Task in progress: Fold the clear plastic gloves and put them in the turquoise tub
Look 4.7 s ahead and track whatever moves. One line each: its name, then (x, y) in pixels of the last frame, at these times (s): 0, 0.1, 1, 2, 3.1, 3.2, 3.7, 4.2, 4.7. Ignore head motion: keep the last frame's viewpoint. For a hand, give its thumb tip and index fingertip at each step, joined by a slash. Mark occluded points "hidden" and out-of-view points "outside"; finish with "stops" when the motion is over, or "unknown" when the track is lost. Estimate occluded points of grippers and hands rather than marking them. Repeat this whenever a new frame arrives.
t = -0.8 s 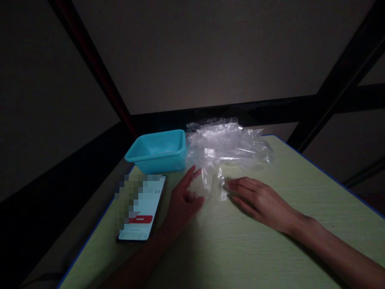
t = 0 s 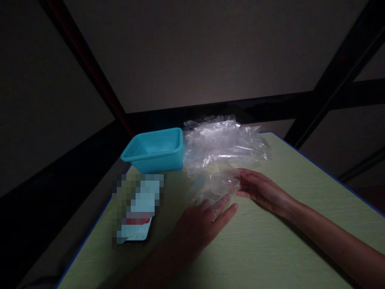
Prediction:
clear plastic glove: (215, 188) (216, 185) (234, 194) (239, 214) (230, 207) (230, 206) (235, 207) stops
left hand: (220, 218)/(237, 207) (220, 219)/(237, 207) (232, 259)/(245, 211) (220, 226)/(221, 195) (213, 223)/(209, 191) (214, 223)/(209, 190) unknown
right hand: (236, 174)/(230, 173) (238, 170)/(231, 171) (265, 186)/(243, 170) (227, 219)/(211, 198) (240, 187)/(233, 189) (231, 207)/(227, 214) (250, 231)/(275, 244) (239, 220)/(240, 229) (240, 233)/(248, 244)

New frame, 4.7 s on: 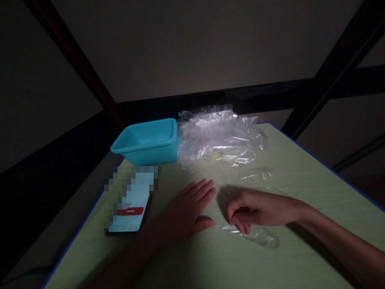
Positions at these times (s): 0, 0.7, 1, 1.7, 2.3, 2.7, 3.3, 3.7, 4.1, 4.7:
clear plastic glove: (227, 198) (227, 200) (227, 199) (229, 198) (229, 197) (226, 194) (227, 194) (226, 193) (223, 188) (223, 188)
left hand: (214, 226)/(217, 191) (213, 209)/(212, 183) (216, 210)/(211, 183) (215, 211)/(212, 183) (210, 205)/(209, 182) (204, 217)/(209, 215) (215, 247)/(219, 222) (212, 236)/(219, 215) (205, 218)/(210, 200) (199, 211)/(206, 196)
right hand: (232, 222)/(239, 232) (225, 187)/(217, 184) (218, 196)/(215, 168) (231, 176)/(233, 156) (238, 173)/(232, 164) (258, 266)/(241, 239) (272, 227)/(240, 222) (247, 205)/(244, 209) (240, 186)/(241, 187) (239, 185)/(236, 176)

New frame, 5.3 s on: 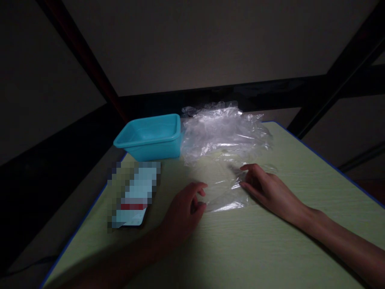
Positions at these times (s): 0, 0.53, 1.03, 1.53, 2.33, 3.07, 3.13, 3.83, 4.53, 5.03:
clear plastic glove: (226, 185) (228, 184) (228, 183) (228, 183) (229, 183) (228, 186) (228, 188) (231, 213) (240, 222) (240, 222)
left hand: (200, 206)/(207, 191) (193, 200)/(204, 189) (195, 198)/(204, 191) (223, 247)/(220, 198) (223, 249)/(220, 200) (205, 205)/(208, 184) (203, 201)/(206, 183) (217, 227)/(221, 197) (231, 246)/(228, 200) (228, 230)/(226, 194)
right hand: (243, 181)/(239, 172) (239, 256)/(213, 207) (242, 261)/(212, 211) (241, 254)/(218, 196) (244, 252)/(221, 196) (249, 252)/(222, 201) (249, 255)/(223, 203) outside/(220, 240) (242, 170)/(237, 162) (244, 165)/(244, 168)

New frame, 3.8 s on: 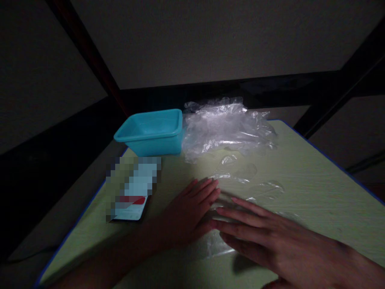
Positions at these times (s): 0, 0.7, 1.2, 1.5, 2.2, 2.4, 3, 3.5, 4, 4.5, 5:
clear plastic glove: (232, 212) (240, 222) (240, 221) (239, 219) (238, 223) stops
left hand: (216, 225)/(221, 195) (230, 246)/(228, 199) (227, 229)/(226, 193) (226, 227)/(225, 192) (220, 210)/(220, 190) (217, 206)/(217, 191) (218, 210)/(221, 197) stops
right hand: outside/(219, 239) (244, 169)/(240, 160) (247, 164)/(247, 167) (247, 168)/(248, 171) (243, 203)/(233, 193) (241, 207)/(227, 190) (243, 213)/(235, 200) (245, 198)/(243, 203) (250, 198)/(250, 207) (247, 197)/(240, 200) (240, 212)/(224, 186)

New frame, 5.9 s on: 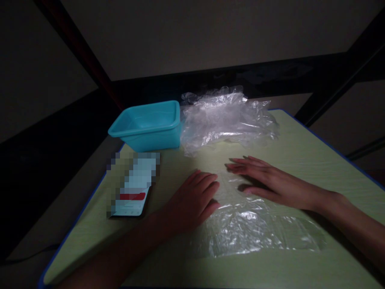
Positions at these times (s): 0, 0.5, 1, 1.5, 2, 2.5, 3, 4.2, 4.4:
clear plastic glove: (242, 216) (242, 215) (247, 220) (247, 220) (244, 215) (242, 214) (250, 219) stops
left hand: (219, 203)/(221, 191) (217, 202)/(222, 190) (220, 209)/(224, 198) (217, 204)/(221, 192) (216, 202)/(219, 191) (218, 207)/(221, 195) (227, 227)/(232, 211) (205, 196)/(216, 193) (203, 193)/(214, 190)
right hand: (243, 192)/(228, 173) (278, 166)/(264, 172) (264, 172)/(246, 166) (276, 170)/(256, 171) (275, 168)/(259, 169) (262, 169)/(244, 156) (258, 169)/(241, 157) (254, 185)/(236, 165) (264, 215)/(239, 176)

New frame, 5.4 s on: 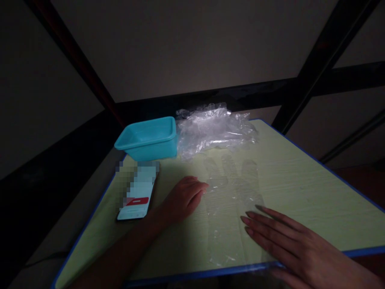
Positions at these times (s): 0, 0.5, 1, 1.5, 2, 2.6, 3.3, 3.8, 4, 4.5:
left hand: (202, 191)/(209, 191) (200, 197)/(212, 193) (214, 214)/(220, 202) (215, 212)/(220, 208) (218, 217)/(221, 215) (214, 214)/(217, 206) (207, 202)/(213, 195) (208, 202)/(212, 200) (210, 201)/(211, 204) (209, 199)/(209, 203)
right hand: (269, 268)/(245, 231) (273, 260)/(247, 235) (277, 252)/(253, 231) (269, 231)/(246, 212) (273, 233)/(250, 217) (264, 229)/(242, 214) (266, 229)/(243, 218) (265, 231)/(242, 217) (268, 229)/(242, 217) (265, 221)/(244, 211)

